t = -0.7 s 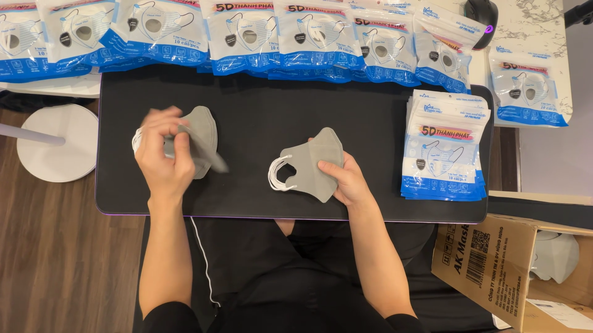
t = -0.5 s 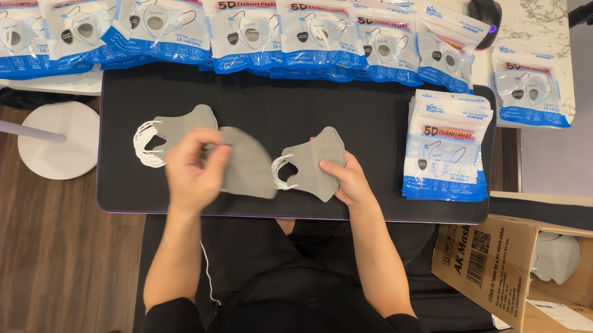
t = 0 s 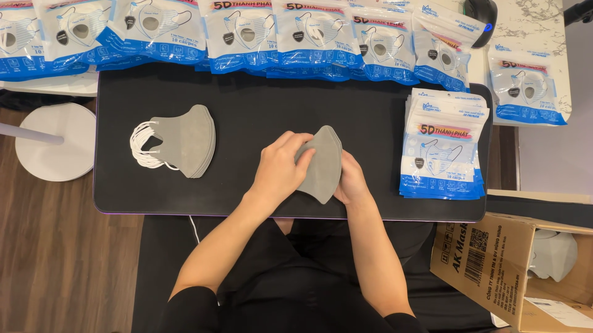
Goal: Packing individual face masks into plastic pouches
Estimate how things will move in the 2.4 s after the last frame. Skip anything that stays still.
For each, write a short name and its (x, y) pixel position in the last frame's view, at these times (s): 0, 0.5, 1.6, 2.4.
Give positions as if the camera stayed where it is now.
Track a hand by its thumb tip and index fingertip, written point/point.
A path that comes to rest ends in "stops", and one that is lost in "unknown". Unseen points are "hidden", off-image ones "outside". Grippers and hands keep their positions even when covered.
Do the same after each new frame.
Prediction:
left hand: (310, 149)/(311, 138) (312, 148)/(311, 138) (234, 131)/(230, 118) (181, 129)/(179, 111)
right hand: (332, 153)/(321, 150) (322, 160)/(316, 148) (313, 158)/(312, 145) (314, 158)/(311, 147)

